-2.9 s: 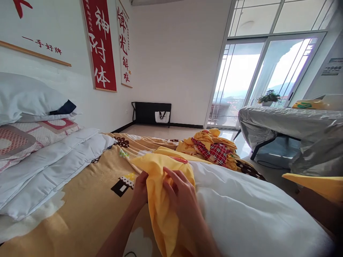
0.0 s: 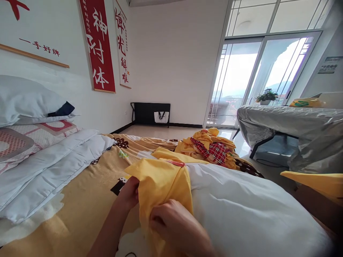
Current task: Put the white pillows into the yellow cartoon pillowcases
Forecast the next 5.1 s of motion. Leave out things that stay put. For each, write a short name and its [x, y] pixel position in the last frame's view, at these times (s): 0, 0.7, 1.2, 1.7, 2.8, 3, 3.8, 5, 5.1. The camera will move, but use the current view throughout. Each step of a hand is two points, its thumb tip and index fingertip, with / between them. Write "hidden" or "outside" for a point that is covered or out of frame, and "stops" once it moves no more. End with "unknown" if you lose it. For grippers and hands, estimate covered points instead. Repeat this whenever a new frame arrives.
yellow pillowcase with carrot print: [162, 189] [158, 193] [157, 194] [160, 186] [159, 188] [159, 197] [159, 198] [158, 195] [158, 201]
white pillow: [247, 211] [247, 211] [247, 211] [247, 211] [247, 211] [247, 211] [247, 211] [243, 226] [244, 231]
left hand: [147, 177]/[143, 181] [144, 202]/[138, 200] [147, 201]/[146, 198] [149, 184]/[147, 180] [147, 181]/[147, 177] [151, 187]/[148, 182] [151, 192]/[156, 187] unknown
right hand: [154, 215]/[153, 227] [162, 184]/[158, 187] [159, 186]/[154, 191] [147, 199]/[152, 203] [159, 206]/[158, 209] [164, 191]/[157, 182] [165, 183]/[159, 187] [169, 256]/outside outside

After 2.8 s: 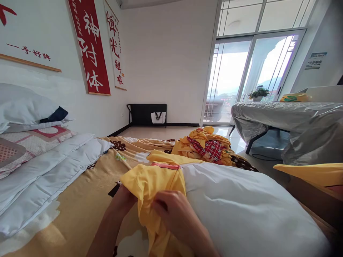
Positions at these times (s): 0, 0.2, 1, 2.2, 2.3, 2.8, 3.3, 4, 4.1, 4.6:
yellow pillowcase with carrot print: [155, 189] [155, 198] [155, 199] [157, 196] [155, 202] [152, 222] [156, 223] [153, 221] [152, 222] [149, 225]
white pillow: [242, 209] [242, 209] [242, 209] [239, 220] [239, 225] [245, 235] [240, 226] [237, 224] [239, 224] [231, 224]
left hand: [143, 183]/[143, 179] [146, 189]/[144, 184] [147, 193]/[152, 188] unknown
right hand: [155, 207]/[154, 210] [160, 191]/[153, 183] [161, 184]/[155, 188] [169, 256]/outside outside [140, 185]/[133, 182] [141, 173]/[145, 177] [133, 170]/[143, 172] [133, 171]/[143, 172] [130, 191]/[136, 194]

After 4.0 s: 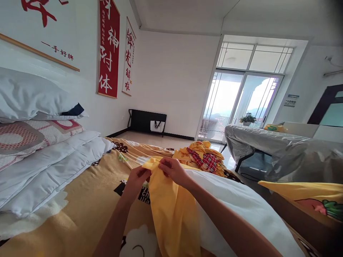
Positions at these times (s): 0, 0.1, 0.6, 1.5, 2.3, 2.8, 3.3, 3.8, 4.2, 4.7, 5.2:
yellow pillowcase with carrot print: [171, 206] [171, 206] [166, 210] [160, 205] [163, 208] [156, 206] [171, 212] [168, 217] [168, 214] [172, 210] [177, 209]
white pillow: [235, 208] [236, 208] [230, 209] [223, 217] [227, 218] [224, 222] [232, 216] [229, 213] [233, 211] [234, 206] [234, 202]
left hand: [153, 170]/[153, 172] [151, 167]/[154, 172] [143, 165]/[144, 165] [145, 188]/[137, 192] [149, 173]/[151, 172] [145, 172]/[146, 171] [141, 174]/[142, 173] [138, 184]/[140, 180] [138, 173]/[140, 174] [147, 167]/[148, 165] [150, 173]/[145, 177]
right hand: [157, 165]/[161, 168] [156, 165]/[161, 168] [151, 182]/[155, 186] [148, 252]/[150, 256] [182, 215]/[188, 221] outside/[163, 238] unknown

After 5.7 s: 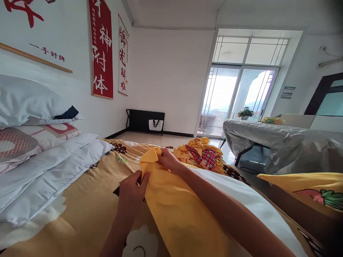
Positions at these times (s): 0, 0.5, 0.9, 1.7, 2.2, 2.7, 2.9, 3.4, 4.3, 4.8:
white pillow: [236, 198] [240, 197] [243, 198] [241, 200] [241, 199] [240, 199] [240, 199] stops
left hand: [149, 173]/[142, 185] [151, 172]/[150, 178] [149, 174]/[145, 185] [149, 178]/[146, 187] [148, 173]/[142, 186] [149, 173]/[147, 180] [151, 175]/[152, 175] [146, 179]/[151, 181] [148, 168]/[147, 176] [150, 170]/[150, 176]
right hand: [149, 159]/[154, 161] [152, 165]/[155, 163] [151, 170]/[159, 166] [158, 170]/[154, 169] [153, 167]/[158, 166] [153, 167]/[157, 165] [156, 160]/[158, 160] [156, 183]/[155, 177] [159, 151]/[160, 153] [150, 169]/[150, 169]

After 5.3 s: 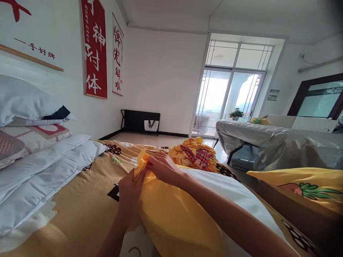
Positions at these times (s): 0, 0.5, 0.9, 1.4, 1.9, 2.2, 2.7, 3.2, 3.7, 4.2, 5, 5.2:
yellow pillowcase with carrot print: [174, 211] [171, 212] [170, 211] [166, 212] [163, 193] [166, 212] [169, 211] [168, 210] [167, 211] [163, 215] [162, 199] [163, 205]
white pillow: [230, 198] [228, 199] [229, 201] [229, 201] [228, 204] [228, 202] [226, 201] [228, 201] [227, 201] [227, 202] [228, 212] [233, 214]
left hand: [145, 169]/[143, 171] [142, 177]/[142, 189] [142, 172]/[145, 168] [143, 176]/[141, 169] [128, 167]/[126, 166] [135, 168]/[130, 167] [143, 170]/[138, 168] [144, 173]/[141, 173] [142, 182]/[140, 181] [141, 178]/[135, 183] unknown
right hand: [145, 165]/[149, 168] [149, 162]/[149, 165] [149, 160]/[149, 163] [146, 168]/[144, 169] [146, 208]/[151, 209] [148, 198]/[153, 204] [144, 169]/[141, 171] [147, 166]/[146, 167] [147, 164]/[147, 165] [142, 168]/[142, 171] [156, 231]/[158, 231] [155, 251]/[158, 254]

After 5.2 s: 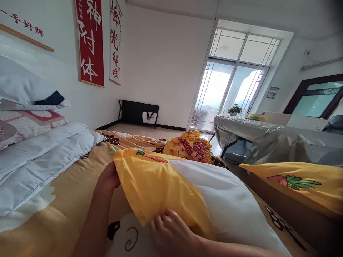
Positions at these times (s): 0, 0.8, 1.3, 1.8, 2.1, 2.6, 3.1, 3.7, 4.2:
yellow pillowcase with carrot print: [160, 191] [158, 204] [160, 187] [169, 219] [149, 210] [156, 213] [168, 217] [149, 228] [154, 246]
white pillow: [225, 200] [241, 216] [229, 212] [240, 205] [221, 206] [224, 207] [231, 207] [219, 216] [229, 219]
right hand: [151, 230]/[154, 233] outside/[193, 224] outside [229, 242]/[232, 249] [196, 237]/[195, 234] [207, 237]/[209, 233] [192, 200]/[197, 203] [179, 178]/[182, 174] [183, 174]/[184, 171]

